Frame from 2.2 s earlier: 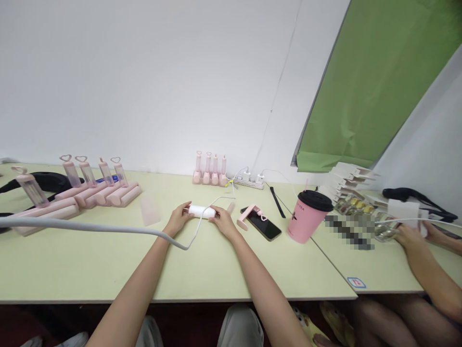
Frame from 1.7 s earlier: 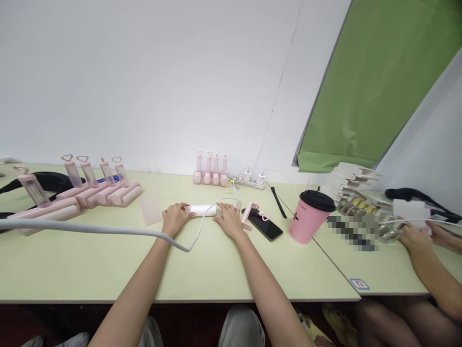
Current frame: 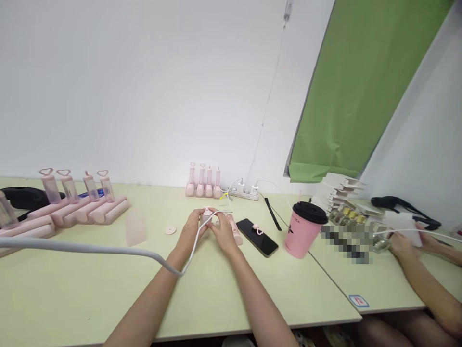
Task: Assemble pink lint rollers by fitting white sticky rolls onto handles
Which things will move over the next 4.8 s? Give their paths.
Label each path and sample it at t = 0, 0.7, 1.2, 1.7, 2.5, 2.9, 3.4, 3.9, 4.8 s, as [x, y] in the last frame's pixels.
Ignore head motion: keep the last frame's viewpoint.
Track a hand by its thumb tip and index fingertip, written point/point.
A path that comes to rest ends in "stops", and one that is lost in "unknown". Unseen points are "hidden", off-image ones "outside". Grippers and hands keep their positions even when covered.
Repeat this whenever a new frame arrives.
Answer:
white sticky roll: [205, 219] [205, 218] [204, 220] [211, 222] [214, 217] [208, 218] stops
round pink end cap: [170, 229] [170, 229] [170, 229] [182, 225] [202, 217] [200, 214] [205, 212] stops
left hand: [208, 222]/[205, 211] [209, 224]/[206, 208] [208, 225]/[205, 210] [187, 229]/[183, 213] [207, 219]/[202, 212] [201, 216]/[200, 211] [201, 222]/[207, 208] stops
right hand: [210, 221]/[210, 210] [208, 221]/[209, 212] [207, 222]/[205, 210] [213, 218]/[219, 206] [221, 215]/[223, 214] [215, 216]/[209, 219] [216, 218]/[213, 222] [216, 218]/[211, 222] [217, 217]/[210, 224]

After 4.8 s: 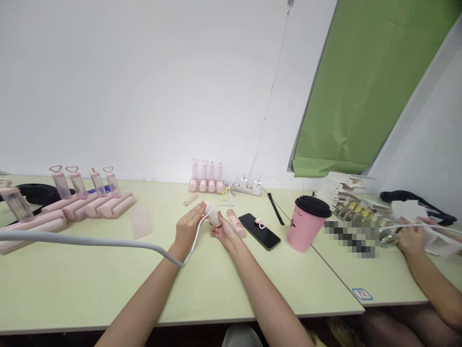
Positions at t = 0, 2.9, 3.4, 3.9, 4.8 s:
white sticky roll: [212, 215] [195, 216] [195, 216] [195, 216] hidden
pink roller frame: [237, 224] [237, 224] [237, 224] [237, 224] [190, 209]
left hand: [205, 216]/[207, 203] [181, 216]/[180, 212] [181, 216]/[181, 212] [182, 216]/[183, 211] [177, 201]/[172, 193]

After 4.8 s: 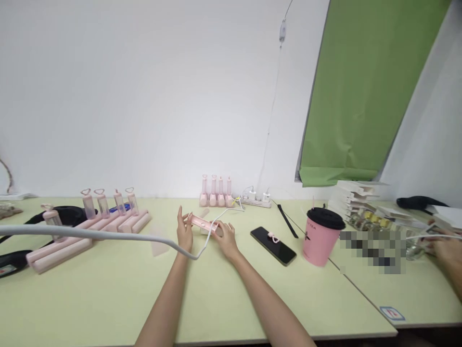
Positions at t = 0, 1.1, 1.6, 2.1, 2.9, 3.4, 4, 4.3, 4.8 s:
white sticky roll: hidden [220, 227] [222, 219] [229, 221] [227, 224] [225, 223] [224, 226] stops
pink roller frame: [204, 225] [215, 240] [209, 232] [205, 235] [219, 236] stops
left hand: [191, 216]/[185, 208] [208, 238]/[204, 229] [204, 231]/[197, 231] [192, 222]/[194, 218] [196, 229]/[197, 226] [210, 218]/[210, 218] [213, 217]/[216, 218] [215, 219]/[218, 226] [217, 220]/[217, 229]
right hand: [212, 229]/[211, 223] [226, 229]/[226, 215] [233, 215]/[231, 214] [239, 219]/[235, 218] [236, 222]/[228, 220] [236, 221]/[227, 219] [233, 222]/[227, 221] [227, 221]/[224, 221] [219, 226]/[220, 222]

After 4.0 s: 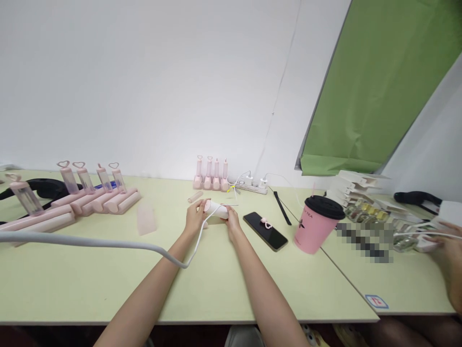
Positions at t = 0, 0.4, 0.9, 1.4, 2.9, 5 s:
left hand: [205, 200]/[209, 201] [207, 202]/[211, 210] [209, 203]/[209, 212] [206, 216]/[207, 210] unknown
right hand: [227, 207]/[221, 205] [220, 206]/[217, 205] [211, 209]/[213, 206] [213, 208]/[217, 206] [213, 214]/[218, 209] unknown

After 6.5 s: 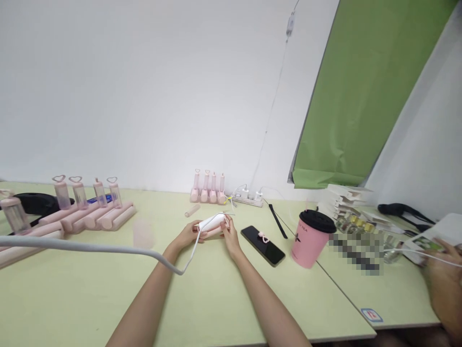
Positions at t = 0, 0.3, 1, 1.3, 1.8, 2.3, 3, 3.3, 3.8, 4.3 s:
white sticky roll: [212, 223] [215, 225] [214, 231] [217, 232] [219, 233] [218, 233] [219, 233] [217, 233] [210, 235] [185, 223]
pink roller frame: [213, 231] [217, 235] [211, 251] [216, 254] [217, 254] [217, 255] [218, 257] [216, 256] [215, 245] [193, 227]
pink heart-loop cap: [263, 237] [263, 237] [263, 237] [263, 237] [263, 237] [263, 237] [263, 237] [263, 237] [263, 237] [252, 232]
left hand: [209, 235]/[207, 225] [213, 240]/[209, 229] [220, 241]/[217, 227] [225, 244]/[221, 235] [225, 244]/[220, 232] [226, 244]/[219, 232] [226, 244]/[219, 229] [224, 243]/[214, 225] [219, 231]/[206, 220] [190, 217]/[180, 214]
right hand: [222, 221]/[223, 214] [227, 219]/[226, 216] [221, 223]/[218, 228] [224, 224]/[222, 234] [224, 224]/[220, 228] [223, 224]/[220, 228] [224, 223]/[221, 233] [221, 223]/[218, 231] [233, 221]/[227, 224] [247, 235]/[242, 226]

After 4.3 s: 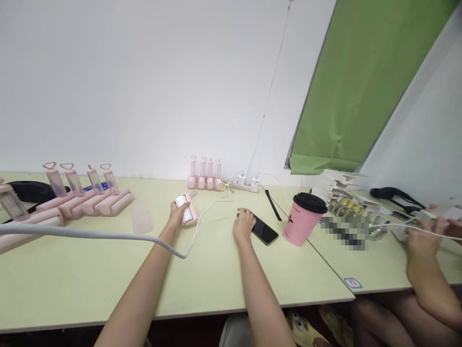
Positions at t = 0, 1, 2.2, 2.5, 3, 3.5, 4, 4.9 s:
white sticky roll: [183, 208] [160, 212] stops
pink roller frame: [191, 211] [112, 212] stops
pink heart-loop cap: [248, 214] [227, 205] [219, 211] [214, 213] [214, 213] [215, 215] [216, 217] [222, 223]
translucent handle tube: [192, 194] [195, 195] [213, 216] [196, 207] [194, 204] [205, 211] [209, 218] [215, 224]
left hand: [188, 202]/[178, 200] [192, 201]/[192, 200] [211, 226]/[213, 221] [206, 212]/[205, 210] [200, 207]/[200, 202] [202, 219]/[204, 200] [205, 222]/[205, 219] [208, 225]/[207, 226]
right hand: [243, 217]/[238, 209] [227, 214]/[223, 205] [216, 213]/[216, 205] [212, 216]/[211, 211] [213, 216]/[211, 211] [216, 217]/[213, 214] [216, 218]/[216, 218] [222, 223]/[222, 225]

